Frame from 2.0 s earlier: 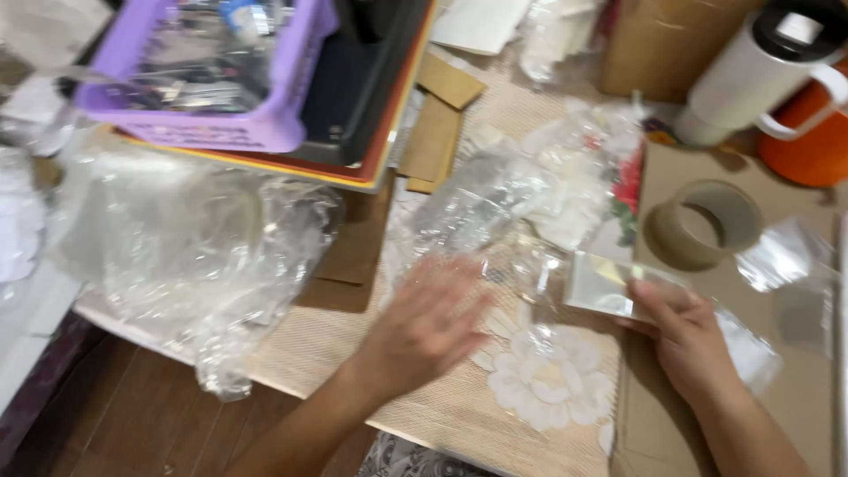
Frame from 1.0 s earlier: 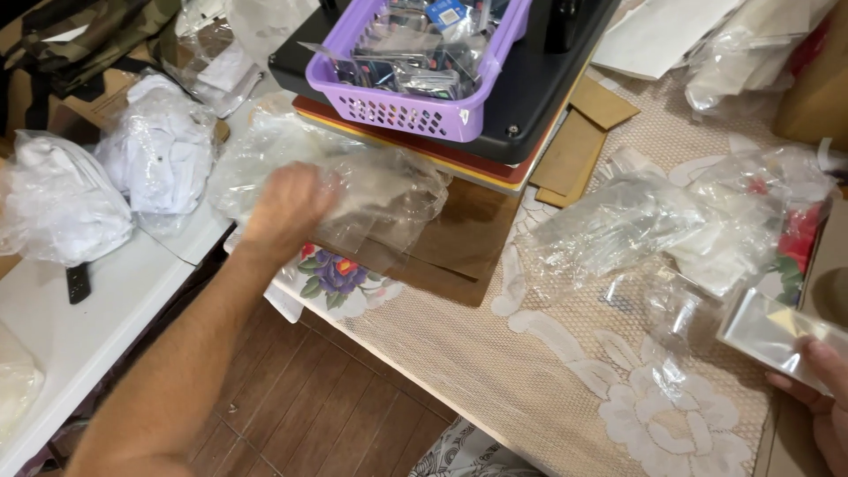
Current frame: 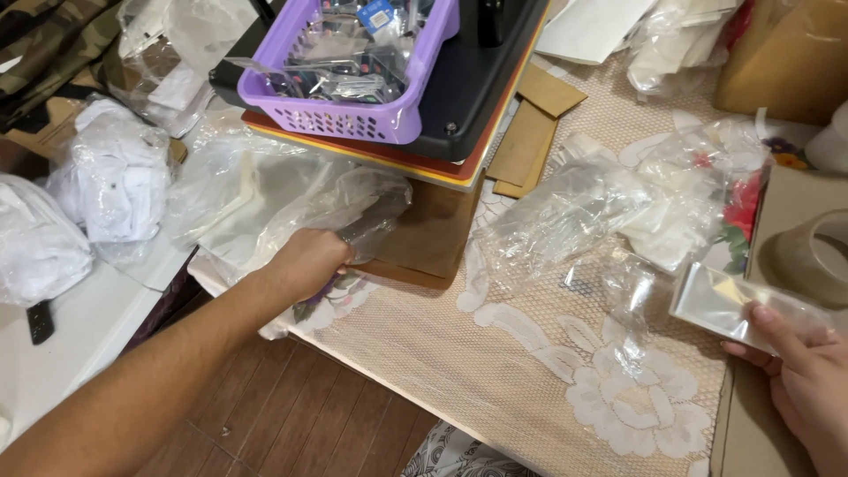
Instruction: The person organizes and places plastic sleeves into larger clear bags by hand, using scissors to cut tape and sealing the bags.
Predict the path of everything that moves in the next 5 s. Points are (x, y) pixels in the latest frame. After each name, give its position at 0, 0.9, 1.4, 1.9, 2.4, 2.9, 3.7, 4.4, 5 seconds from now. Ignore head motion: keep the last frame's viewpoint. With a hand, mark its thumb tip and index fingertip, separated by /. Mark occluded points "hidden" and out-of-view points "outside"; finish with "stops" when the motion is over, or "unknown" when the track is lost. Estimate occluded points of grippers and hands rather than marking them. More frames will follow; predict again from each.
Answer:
stack of small clear plastic sleeves: (735, 307) (711, 352) (741, 336) (818, 287) outside outside outside outside outside
clear plastic bag: (338, 212) (673, 226) (806, 105) (812, 235) outside outside outside outside (831, 291)
left hand: (323, 268)/(323, 270) (681, 198)/(661, 182) (741, 58)/(757, 35) outside (697, 189)/(713, 159) (706, 157)/(710, 144) outside (846, 247)/outside outside/(752, 255)
right hand: (758, 309)/(746, 304) (731, 346)/(704, 337) (770, 330)/(737, 312) outside/(845, 277) outside outside outside outside outside

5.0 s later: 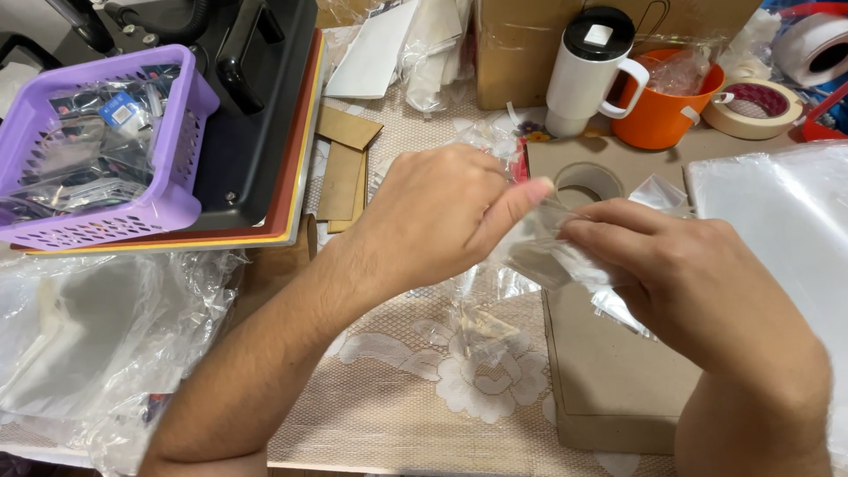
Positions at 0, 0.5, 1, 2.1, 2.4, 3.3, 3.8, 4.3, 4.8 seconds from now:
stack of small clear plastic sleeves: (556, 258) (593, 238) (593, 157) (539, 233) (529, 247) (525, 217) (541, 179) (556, 143) (568, 128)
clear plastic bag: (530, 245) (517, 229) (565, 203) (539, 190) (524, 204) (521, 200) (559, 213) (574, 170) (585, 169)
left hand: (546, 186)/(479, 235) (486, 177)/(523, 138) (520, 175)/(545, 153) (507, 185)/(553, 163) (462, 170)/(527, 123) (489, 186)/(524, 129) (582, 291)/(613, 275) (670, 250)/(681, 253) (596, 241)/(573, 257)
right hand: (624, 261)/(569, 243) (652, 241)/(610, 211) (612, 164)/(637, 148) (562, 257)/(519, 246) (560, 235)/(558, 251) (547, 180)/(534, 179) (532, 208)/(520, 194) (565, 144)/(545, 165) (568, 145)/(573, 144)

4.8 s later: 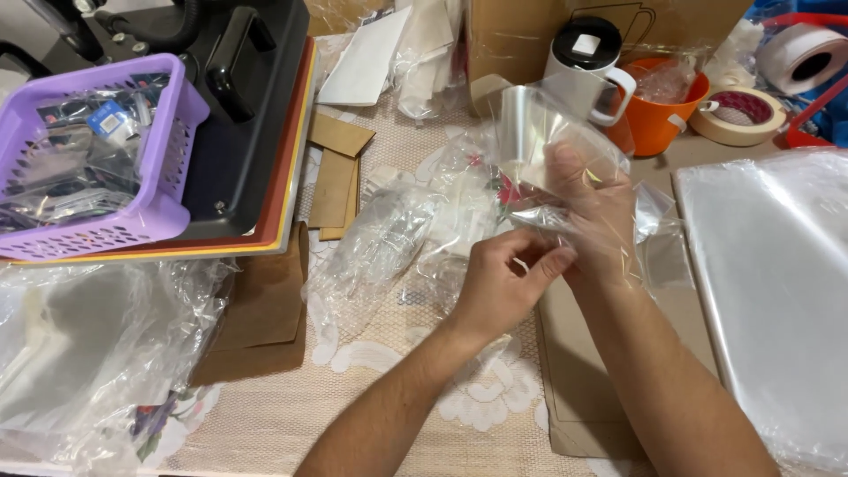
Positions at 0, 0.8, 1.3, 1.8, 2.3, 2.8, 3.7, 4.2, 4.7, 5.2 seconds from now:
stack of small clear plastic sleeves: (546, 133) (571, 121) (480, 275) (448, 272) (440, 297) (436, 323) (422, 259) (432, 288) (463, 287) (458, 322)
clear plastic bag: (563, 172) (588, 175) (544, 269) (492, 270) (465, 286) (457, 310) (408, 207) (442, 230) (471, 223) (464, 279)
left hand: (575, 243)/(554, 259) (558, 306)/(541, 332) (454, 283)/(439, 210) (447, 293)/(439, 273) (415, 281)/(434, 259) (449, 300)/(459, 278) (383, 253)/(393, 218) (399, 240)/(423, 243) (402, 226)/(426, 229) (414, 253)/(440, 257)
right hand: (546, 149)/(551, 148) (604, 134)/(578, 142) (488, 264)/(484, 267) (478, 292)/(457, 250) (461, 281)/(451, 286) (452, 292)/(421, 258) (419, 183)/(448, 180) (471, 189)/(497, 155) (523, 234)/(521, 230) (501, 281)/(494, 260)

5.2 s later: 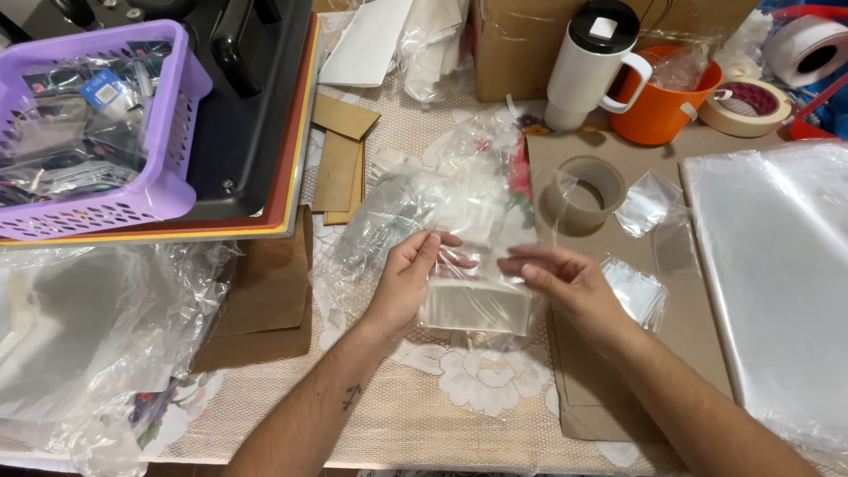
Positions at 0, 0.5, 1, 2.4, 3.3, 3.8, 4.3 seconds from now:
stack of small clear plastic sleeves: (477, 307) (478, 310) (480, 315) (489, 294) (488, 301) (483, 293) (476, 291)
clear plastic bag: (484, 265) (481, 288) (479, 292) (489, 285) (488, 301) (483, 293) (476, 291)
left hand: (434, 237)/(459, 243) (456, 292)/(460, 268) (453, 291)/(459, 281) (465, 286)/(460, 282) (437, 281)/(437, 282) (435, 272)/(423, 282) (429, 269)/(416, 279)
right hand: (521, 267)/(512, 246) (513, 282)/(498, 263) (530, 272)/(505, 265) (548, 268)/(514, 273) (534, 279)/(520, 271) (546, 283)/(551, 252) (541, 284)/(545, 280)

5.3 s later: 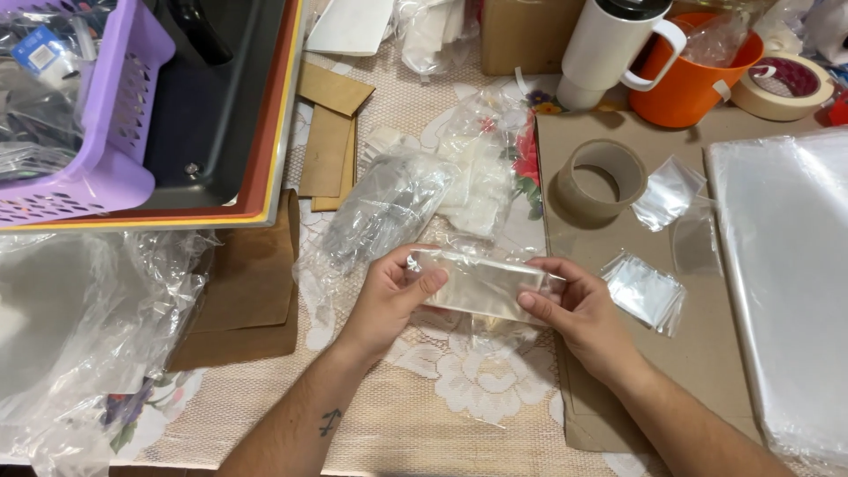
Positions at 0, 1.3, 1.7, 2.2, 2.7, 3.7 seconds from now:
stack of small clear plastic sleeves: (482, 285) (473, 311) (472, 337) stops
clear plastic bag: (482, 285) (477, 312) (473, 335) stops
roll of clear packing tape: (600, 183) (596, 178) (509, 247) (490, 251) (503, 263) (491, 267)
left hand: (447, 274)/(446, 258) (466, 286)/(468, 278) (459, 261)/(478, 194) (488, 298)/(485, 251) (473, 280)/(469, 271) (472, 292)/(464, 269)
right hand: (525, 298)/(526, 266) (589, 220)/(591, 192) (528, 303)/(523, 278) (506, 306)/(513, 269) (495, 312)/(503, 293) (488, 320)/(491, 295)

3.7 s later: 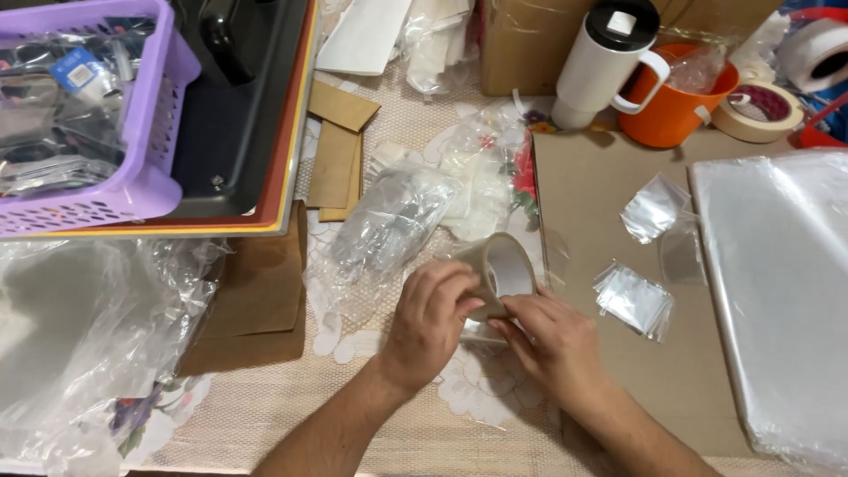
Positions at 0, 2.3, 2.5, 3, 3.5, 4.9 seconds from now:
roll of clear packing tape: (496, 276) (489, 273) (501, 273) (509, 265) (531, 286) (554, 276)
black-handled scissors: hidden (824, 287) (604, 304) (528, 288) (586, 336) (732, 332)
left hand: (476, 300)/(470, 278) (464, 248)/(463, 254) (476, 235)/(475, 240) (501, 227)/(495, 232) (546, 224)/(558, 227) (547, 210)/(575, 239)
right hand: (491, 327)/(494, 303) (781, 257)/(770, 272) (579, 279)/(559, 270) (481, 290)/(537, 317) (541, 276)/(567, 272) (688, 363)/(689, 307)

